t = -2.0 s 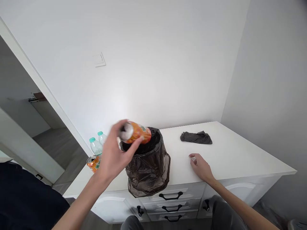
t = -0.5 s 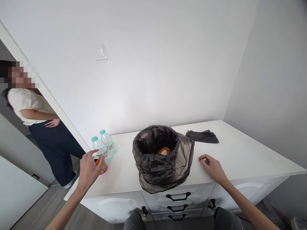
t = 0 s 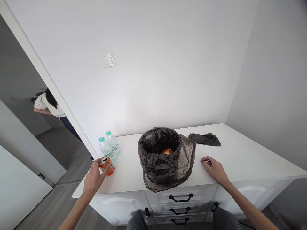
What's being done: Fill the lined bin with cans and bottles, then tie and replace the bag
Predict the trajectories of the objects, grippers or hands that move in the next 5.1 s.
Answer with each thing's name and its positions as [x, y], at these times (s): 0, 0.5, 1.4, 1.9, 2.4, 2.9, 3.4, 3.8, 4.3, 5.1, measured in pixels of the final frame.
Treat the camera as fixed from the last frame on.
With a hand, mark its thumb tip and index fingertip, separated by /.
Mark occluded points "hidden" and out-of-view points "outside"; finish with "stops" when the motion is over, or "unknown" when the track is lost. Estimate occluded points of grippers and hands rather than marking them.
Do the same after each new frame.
orange soda can: [107, 167] [116, 142] [167, 147] [167, 147] [167, 147] [167, 147] [167, 147] [167, 147] [167, 147] hidden
clear bottle with teal cap: [106, 149] [106, 149] [106, 149] [120, 124] [157, 145] [166, 154] hidden hidden hidden hidden
clear bottle with teal cap: [113, 142] [113, 142] [113, 142] [113, 142] [113, 142] [113, 142] [113, 142] [115, 144] [125, 115] [165, 146]
black trash bag: [166, 162] [166, 162] [166, 162] [166, 162] [166, 162] [161, 160] stops
left hand: [108, 163]/[102, 160] [113, 149]/[99, 140] [110, 138]/[103, 135] [115, 122]/[109, 116] [162, 138]/[161, 136] [136, 133]/[138, 130] [115, 134]/[112, 129] [113, 135]/[114, 132] [113, 112]/[109, 103] [136, 131]/[137, 124]
right hand: [204, 162]/[202, 162] [203, 161]/[201, 161] [203, 160]/[201, 161] [190, 141]/[190, 140] [187, 140]/[186, 137] [179, 141]/[178, 138] [189, 154]/[187, 156] [183, 137]/[180, 127] [186, 142]/[180, 142] [193, 157]/[192, 158]

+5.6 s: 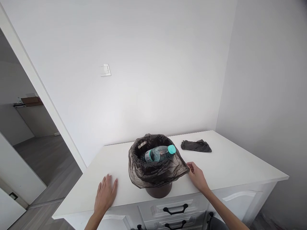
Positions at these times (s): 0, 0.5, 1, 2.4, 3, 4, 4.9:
black trash bag: [156, 166] [157, 166] [157, 166] [157, 168] [157, 168] [150, 154] [155, 160]
left hand: [116, 182]/[112, 177] [116, 182]/[111, 177] [114, 183]/[111, 177] [112, 182]/[112, 175] [111, 183]/[111, 176] [126, 140]/[124, 135] [115, 172]/[118, 153]
right hand: [188, 167]/[186, 166] [188, 168]/[186, 167] [188, 168]/[186, 167] [187, 170]/[185, 168] [185, 169]/[183, 168] [172, 133]/[173, 126] unknown

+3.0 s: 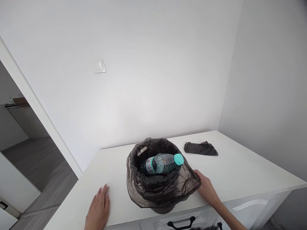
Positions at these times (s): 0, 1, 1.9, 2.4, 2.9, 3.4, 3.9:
black trash bag: [160, 178] [154, 168] [158, 172] [157, 160] [153, 159] [150, 150] [146, 144]
brown plastic waste bin: [160, 188] [160, 188] [160, 188] [160, 188] [160, 188] [159, 186] [141, 171]
left hand: [107, 197]/[107, 187] [122, 149]/[121, 142] [108, 195]/[114, 164] [127, 149]/[133, 143] [123, 128]/[123, 136] [124, 112]/[126, 120] [117, 100]/[120, 110]
right hand: [192, 179]/[189, 177] [179, 141]/[179, 131] unknown

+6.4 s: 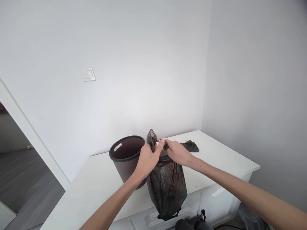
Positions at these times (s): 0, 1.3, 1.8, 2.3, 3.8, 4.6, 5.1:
black trash bag: [167, 184] [171, 193] [175, 193] [176, 193] [169, 199] [198, 166] [212, 156]
left hand: [165, 140]/[161, 146] [166, 171]/[155, 147] [163, 170]/[165, 174] [166, 165]/[163, 170] [137, 174]/[138, 179] [114, 182]/[115, 183] [118, 175]/[117, 175]
right hand: [167, 147]/[164, 149] [155, 150]/[153, 164] [161, 156]/[171, 171] [181, 169]/[173, 162] [190, 174]/[190, 174] [203, 150]/[210, 158] [211, 142]/[215, 146]

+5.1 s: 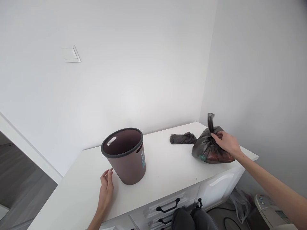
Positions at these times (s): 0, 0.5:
right hand: [212, 134]/[215, 137] [180, 150]/[178, 147]

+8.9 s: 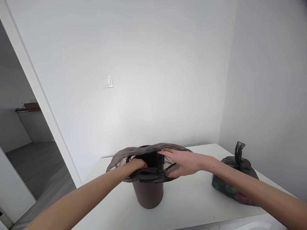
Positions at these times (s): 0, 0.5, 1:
left hand: [156, 160]/[154, 155] [141, 164]/[144, 156] [125, 153]/[131, 154]
right hand: [170, 176]/[158, 153] [154, 149]/[156, 142] [163, 150]/[160, 157]

